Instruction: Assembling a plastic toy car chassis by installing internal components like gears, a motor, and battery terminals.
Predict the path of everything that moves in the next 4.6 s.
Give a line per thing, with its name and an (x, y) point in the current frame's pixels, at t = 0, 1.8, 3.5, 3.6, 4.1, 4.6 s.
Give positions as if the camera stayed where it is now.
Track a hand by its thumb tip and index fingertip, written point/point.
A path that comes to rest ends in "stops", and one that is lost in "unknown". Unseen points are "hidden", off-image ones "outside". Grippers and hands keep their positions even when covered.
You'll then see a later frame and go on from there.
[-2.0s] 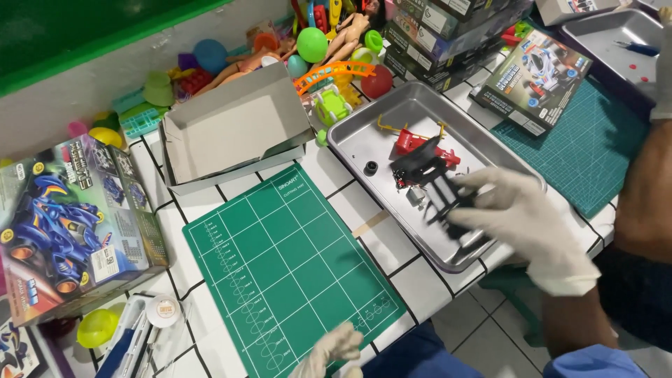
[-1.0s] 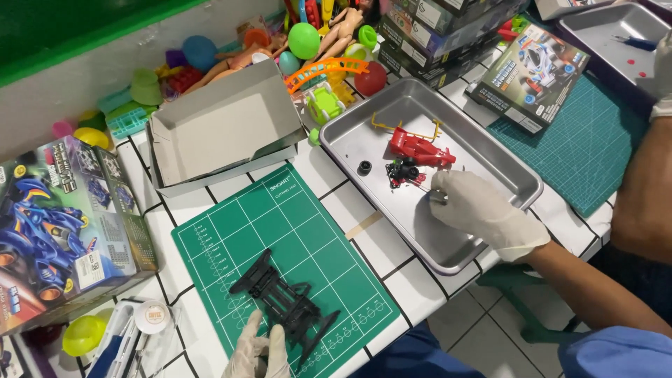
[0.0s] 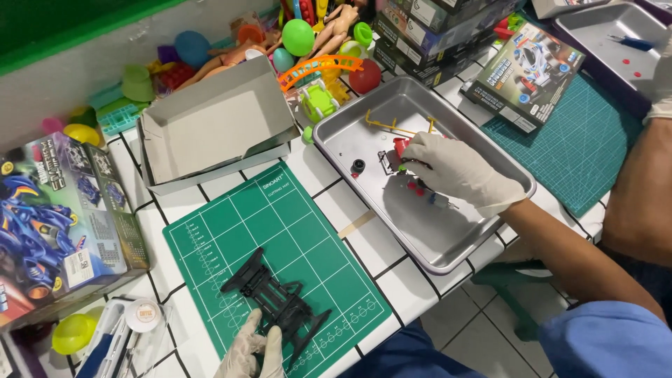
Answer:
red toy car body: (404, 147) (442, 139) (436, 146) stops
small metal battery terminal: hidden hidden hidden (361, 347) (332, 342) (296, 335)
left hand: (277, 323)/(270, 329) (281, 324)/(259, 311) unknown
right hand: (411, 166)/(410, 168) (411, 170)/(412, 179) (399, 299)/(402, 292) (377, 349)/(379, 337) (353, 363)/(347, 344) (305, 342)/(321, 331)

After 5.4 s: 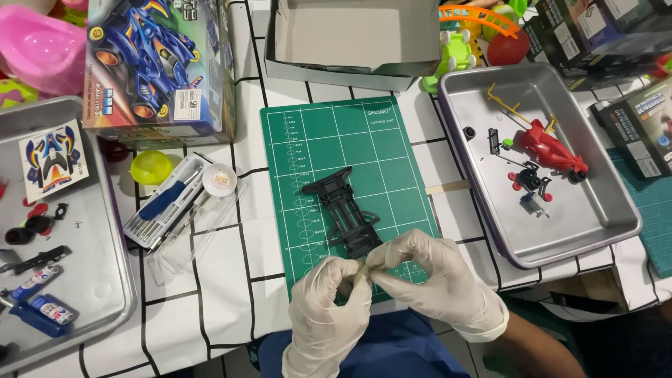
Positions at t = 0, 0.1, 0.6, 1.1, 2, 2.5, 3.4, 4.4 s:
black toy car chassis: (346, 215) (346, 215) (349, 223) (358, 226) (349, 220) (348, 220) (345, 230) (350, 227)
small metal battery terminal: (363, 266) (367, 263) hidden hidden hidden hidden (412, 227) (362, 239)
left hand: (361, 270)/(360, 275) (364, 270)/(362, 275) (383, 274)/(329, 225) (371, 282)/(339, 234) (369, 275)/(340, 237) (368, 276)/(334, 235) (359, 279)/(327, 234) (361, 281)/(334, 237)
right hand: (375, 271)/(394, 264) (376, 268)/(394, 263) (370, 220)/(375, 219) (417, 230)/(419, 235) (378, 240)/(368, 256) (364, 249)/(367, 249) (450, 224)/(464, 231) (371, 245)/(387, 250)

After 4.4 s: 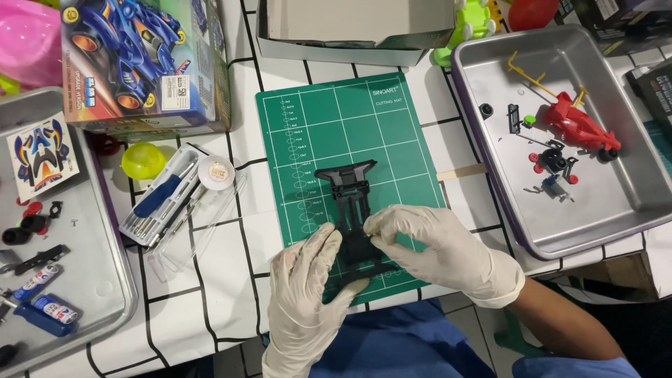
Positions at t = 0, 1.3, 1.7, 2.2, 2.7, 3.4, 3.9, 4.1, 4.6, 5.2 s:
right hand: (377, 241)/(395, 247) (359, 233)/(380, 241) (364, 229)/(368, 238) (359, 225)/(362, 236) (366, 232)/(364, 239) (374, 222)/(368, 233) (364, 234)/(364, 238) (373, 234)/(367, 240) (371, 237)/(369, 245) (380, 232)/(377, 241)

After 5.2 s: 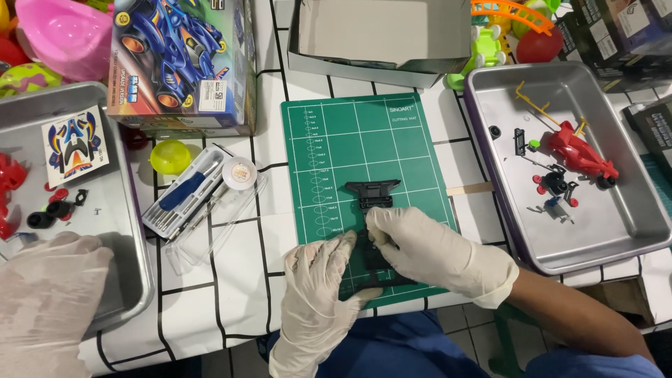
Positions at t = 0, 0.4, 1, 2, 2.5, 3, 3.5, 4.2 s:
black toy car chassis: (376, 233) (375, 233) (381, 238) (392, 248) (389, 246) (390, 246) stops
left hand: (387, 288)/(352, 235) (388, 289)/(350, 235) (387, 293)/(354, 236) (389, 303)/(359, 240) (402, 308)/(364, 241) (404, 309)/(363, 246) (403, 313)/(362, 250) (410, 316)/(362, 260)
right hand: (392, 238)/(390, 245) (394, 239)/(385, 248) (388, 245)/(393, 243) (395, 251)/(408, 247) (392, 259)/(412, 263) (396, 263)/(407, 265) (400, 258)/(393, 260) (401, 267)/(397, 273)

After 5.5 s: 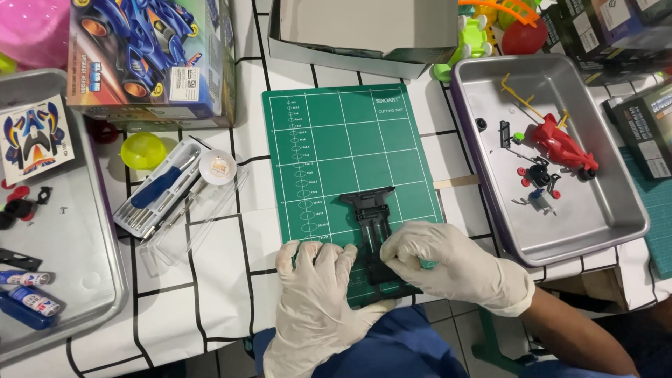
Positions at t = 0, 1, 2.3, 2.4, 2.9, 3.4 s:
right hand: (389, 261)/(421, 266) (384, 263)/(410, 268) (408, 266)/(419, 275) (414, 269)/(421, 285) (431, 261)/(434, 283) (516, 239)/(517, 217)

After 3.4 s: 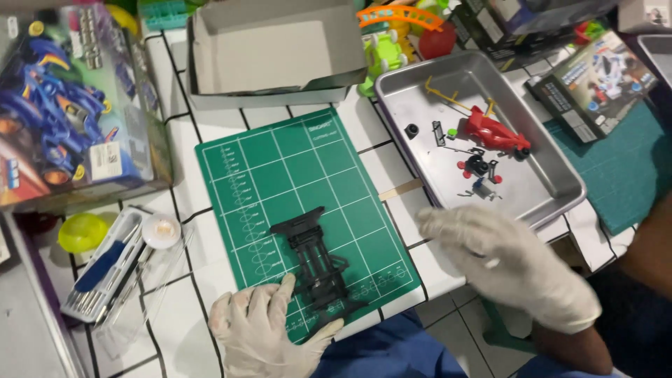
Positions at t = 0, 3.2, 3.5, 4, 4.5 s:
small metal battery terminal: hidden hidden (461, 191) (336, 310) (324, 289)
left hand: (348, 320)/(294, 279) (276, 303)/(254, 272) (319, 318)/(282, 286) (331, 303)/(330, 305) (312, 296)/(313, 313)
right hand: (444, 239)/(432, 222) (515, 149)/(512, 148) (471, 199)/(459, 188) (343, 320)/(349, 312) (335, 287)/(326, 278)

